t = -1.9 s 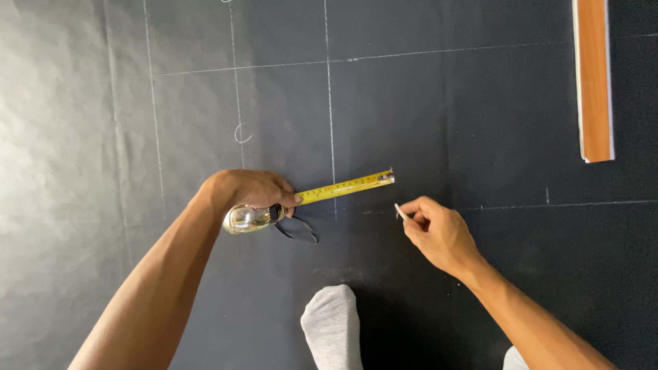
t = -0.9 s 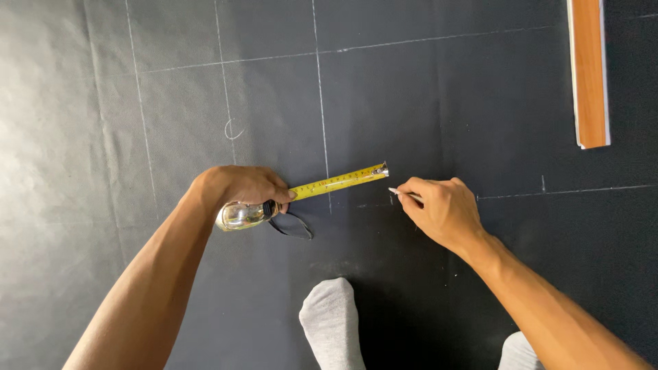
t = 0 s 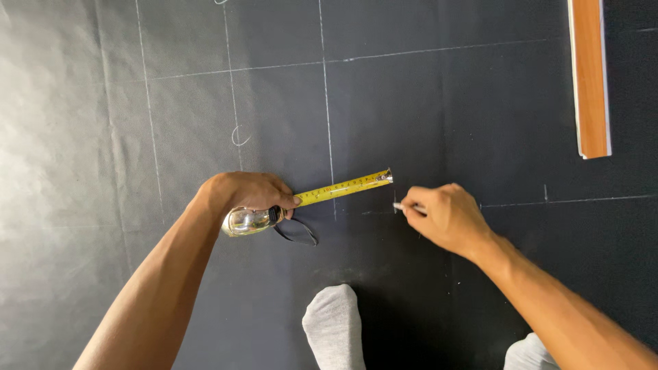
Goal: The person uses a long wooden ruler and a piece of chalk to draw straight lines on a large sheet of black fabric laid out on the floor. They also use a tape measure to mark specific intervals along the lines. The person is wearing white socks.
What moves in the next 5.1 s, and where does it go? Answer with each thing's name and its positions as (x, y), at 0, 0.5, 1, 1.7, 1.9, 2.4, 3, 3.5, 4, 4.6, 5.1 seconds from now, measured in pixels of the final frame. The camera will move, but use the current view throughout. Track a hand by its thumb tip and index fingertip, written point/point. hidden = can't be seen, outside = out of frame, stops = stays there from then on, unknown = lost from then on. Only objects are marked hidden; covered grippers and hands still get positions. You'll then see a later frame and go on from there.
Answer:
silver tape measure with yellow blade: (250, 220) (251, 222) (248, 224) (247, 222) (245, 219) (247, 220) (287, 217) (313, 214) (331, 223) stops
white chalk pencil: (406, 208) (430, 194) (437, 175) (523, 171) (511, 173) (506, 163) (509, 177) (467, 186) (467, 189) (462, 185) (491, 174)
left hand: (299, 204)/(288, 217) (298, 206)/(288, 219) (298, 206)/(287, 221) (299, 202)/(287, 220) (299, 203)/(285, 220) (298, 204)/(286, 220) (339, 203)/(325, 217) (360, 198)/(341, 213) (373, 204)/(351, 209) (368, 207)/(346, 212) (361, 207)/(348, 208)
right hand: (405, 205)/(406, 203) (433, 202)/(433, 184) (413, 204)/(438, 179) (488, 199)/(520, 178) (479, 201)/(510, 179) (475, 197)/(506, 162) (486, 182)/(491, 181) (448, 194)/(448, 187) (453, 197)/(457, 194) (449, 197)/(455, 197) (494, 184)/(495, 168)

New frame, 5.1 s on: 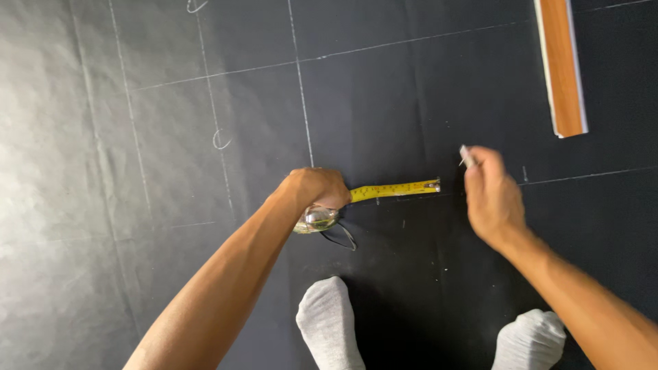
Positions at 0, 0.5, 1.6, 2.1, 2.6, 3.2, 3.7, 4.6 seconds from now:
silver tape measure with yellow blade: (319, 218) (315, 217) (313, 211) (256, 116) (247, 89) (248, 94) (246, 92) (243, 90)
white chalk pencil: (468, 157) (452, 203) (447, 194) (474, 121) (373, 32) (368, 35) (370, 32) (376, 66)
left hand: (344, 199)/(333, 202) (347, 198)/(331, 202) (343, 206)/(339, 203) (280, 101)/(288, 107) (270, 70)/(270, 81) (276, 68)/(267, 78) stops
right hand: (470, 166)/(471, 150) (450, 204)/(453, 202) (450, 200)/(452, 196) (460, 122)/(461, 120) (359, 35)/(359, 33) (353, 39)/(358, 43) (356, 39)/(359, 43) (373, 68)/(376, 60)

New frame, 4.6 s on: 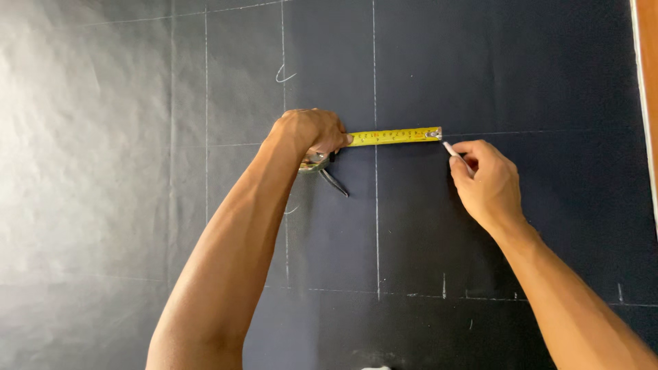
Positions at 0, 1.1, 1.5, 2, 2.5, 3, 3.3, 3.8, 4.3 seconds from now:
silver tape measure with yellow blade: (315, 159) (315, 161) (316, 157) (314, 159) (317, 157) (293, 125) (298, 69) (303, 57) (297, 128)
white chalk pencil: (456, 156) (453, 156) (452, 150) (453, 155) (456, 149) (494, 108) (491, 51) (499, 110) (487, 141)
left hand: (350, 141)/(336, 152) (352, 140)/(340, 148) (352, 138)/(341, 146) (353, 139)/(340, 147) (353, 139)/(340, 149) (341, 98)/(329, 118) (338, 38)/(325, 62) (347, 32)/(333, 55) (346, 114)/(328, 135)
right hand: (454, 158)/(456, 149) (450, 158)/(451, 153) (450, 155)/(450, 150) (451, 156)/(449, 150) (453, 154)/(452, 150) (499, 115)/(494, 108) (490, 61)/(494, 47) (481, 111)/(468, 119) (462, 138)/(464, 140)

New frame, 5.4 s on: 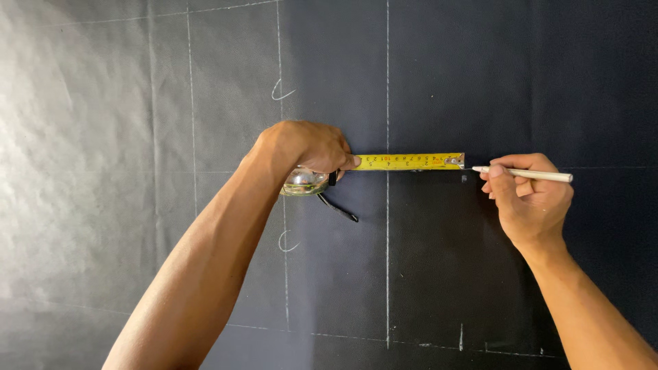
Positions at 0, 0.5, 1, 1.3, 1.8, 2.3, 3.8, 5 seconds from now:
silver tape measure with yellow blade: (307, 180) (312, 180) (295, 160) (295, 162) (296, 158) (296, 135) (325, 20) (307, 21)
white chalk pencil: (520, 173) (525, 173) (501, 160) (502, 162) (501, 165) (549, 128) (501, 7) outside
left hand: (358, 162)/(337, 181) (362, 163)/(341, 180) (353, 137)/(335, 160) (349, 139)/(337, 157) (348, 136)/(337, 155) (334, 115)/(337, 128) outside/(344, 12) outside/(343, 8)
right hand: (491, 164)/(495, 165) (495, 165)/(500, 164) (477, 155)/(486, 161) (479, 157)/(486, 166) (475, 161)/(483, 169) (520, 118)/(511, 110) outside outside

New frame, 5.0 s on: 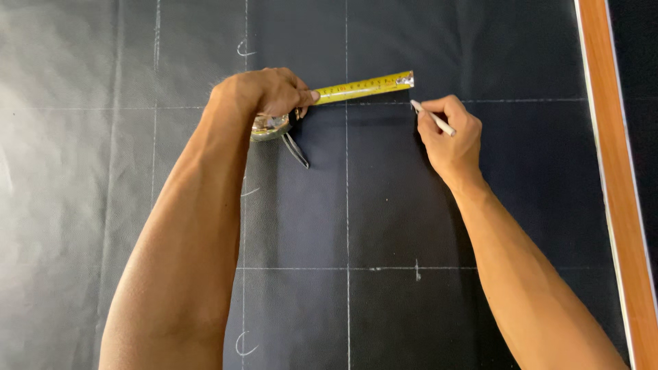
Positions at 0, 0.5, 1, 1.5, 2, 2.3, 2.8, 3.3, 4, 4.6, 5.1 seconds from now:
silver tape measure with yellow blade: (271, 125) (270, 128) (236, 62) outside outside outside outside outside outside outside outside
white chalk pencil: (433, 118) (449, 111) (415, 114) (420, 113) (454, 19) outside outside outside outside outside outside
left hand: (317, 94)/(306, 114) (313, 90)/(301, 111) (305, 3)/(285, 43) outside outside outside outside outside outside outside outside
right hand: (423, 113)/(423, 114) (430, 104)/(437, 87) (403, 113)/(410, 86) (402, 115)/(412, 87) (437, 14)/(441, 6) outside outside outside outside outside outside

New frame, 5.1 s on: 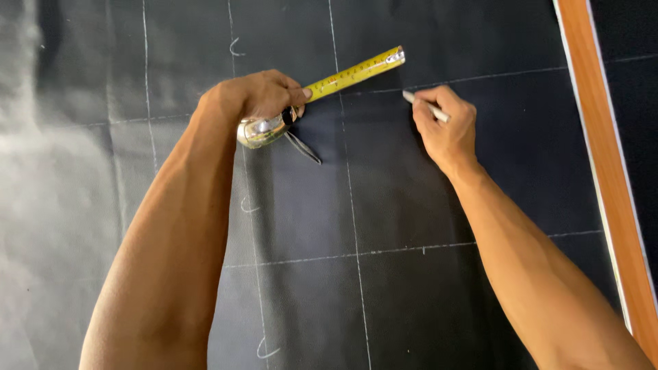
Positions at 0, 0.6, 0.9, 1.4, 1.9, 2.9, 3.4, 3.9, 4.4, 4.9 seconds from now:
silver tape measure with yellow blade: (264, 129) (267, 129) (267, 134) (241, 227) (167, 321) (185, 315) stops
white chalk pencil: (427, 107) (430, 102) (430, 107) outside (492, 357) outside outside outside outside outside
long wooden ruler: (606, 170) (606, 170) (606, 170) (624, 223) (543, 262) (422, 336) (423, 320) (422, 329) (426, 347) (425, 351)
left hand: (310, 93)/(302, 115) (313, 95)/(303, 118) (311, 100)/(303, 119) (249, 206)/(233, 183) (253, 277)/(225, 243) (428, 265)/(402, 208) (434, 270)/(413, 213) (430, 267)/(407, 212) stops
right hand: (419, 100)/(418, 100) (421, 97)/(419, 96) (421, 99)/(419, 99) (624, 308)/outside (454, 350)/(472, 357) outside outside outside outside outside

